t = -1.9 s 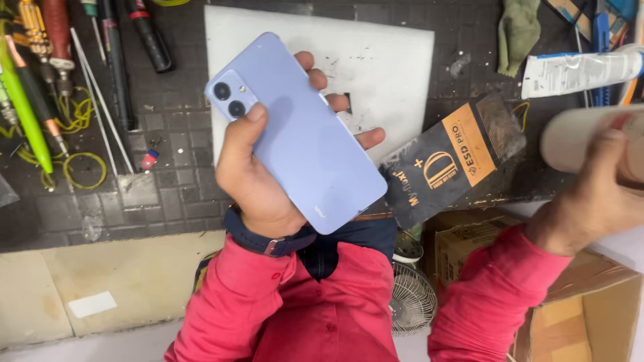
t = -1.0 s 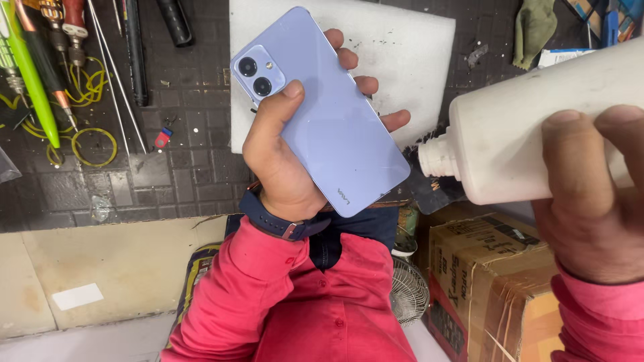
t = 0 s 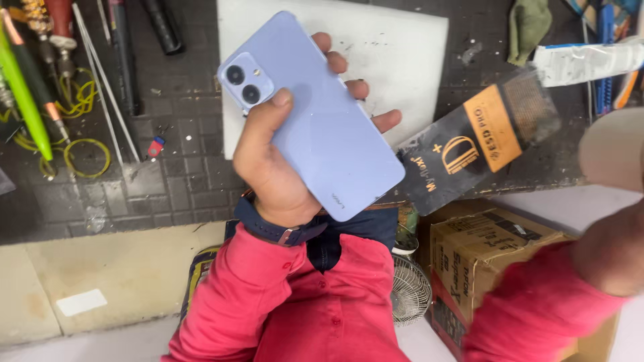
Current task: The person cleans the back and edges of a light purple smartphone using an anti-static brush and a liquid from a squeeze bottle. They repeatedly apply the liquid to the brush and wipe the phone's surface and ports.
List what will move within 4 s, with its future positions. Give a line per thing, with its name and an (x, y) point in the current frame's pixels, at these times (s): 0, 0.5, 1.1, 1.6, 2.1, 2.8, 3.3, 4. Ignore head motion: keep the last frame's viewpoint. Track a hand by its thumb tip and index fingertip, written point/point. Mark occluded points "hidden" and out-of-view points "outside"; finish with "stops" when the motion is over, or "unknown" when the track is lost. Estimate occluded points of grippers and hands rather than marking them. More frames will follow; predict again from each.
light purple smartphone: (311, 117) (314, 117) (312, 113) (313, 110) (330, 115) (339, 119) (333, 119) (332, 123)
white plastic bottle: (618, 149) (615, 140) (601, 114) stops
black and orange ESD Pro plastic sheet: (475, 141) (493, 138) (481, 149) (503, 153) (505, 145) (501, 121) (484, 149) (487, 100)
left hand: (279, 101)/(321, 45) (276, 102)/(323, 46) (210, 78)/(326, 45) (224, 65)/(296, 16) (245, 61)/(324, 21) (258, 60)/(340, 27) (249, 62)/(326, 20) (252, 61)/(332, 33)
right hand: (628, 165)/outside (605, 140)/(637, 144) (433, 169)/(433, 164) (408, 174)/(406, 181) (408, 165)/(410, 170) (408, 156)/(416, 148) (412, 200)/(415, 176) (414, 149)/(418, 120)

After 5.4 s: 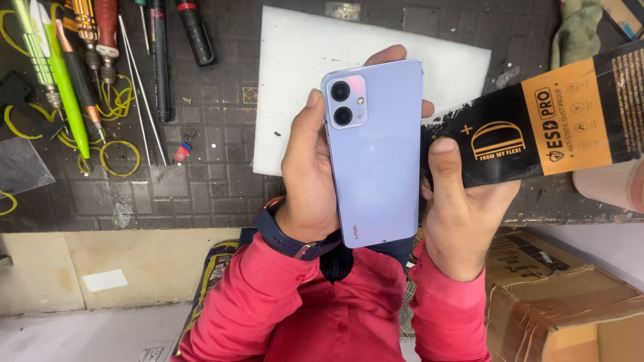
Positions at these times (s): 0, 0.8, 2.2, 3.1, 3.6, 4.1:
light purple smartphone: (374, 153) (370, 157) (363, 152) (370, 169) (376, 172) (371, 170)
black and orange ESD Pro plastic sheet: (548, 126) (544, 100) (533, 128) (550, 84) (551, 95) (542, 82)
left hand: (311, 91)/(393, 67) (305, 92)/(387, 68) (292, 92)/(384, 75) (307, 95)/(384, 78) (318, 96)/(393, 86) (311, 100)/(382, 73)
right hand: (443, 138)/(456, 140) (445, 135)/(478, 118) (453, 154)/(458, 158) (435, 135)/(433, 150) (438, 131)/(440, 135) (431, 121)/(430, 127)

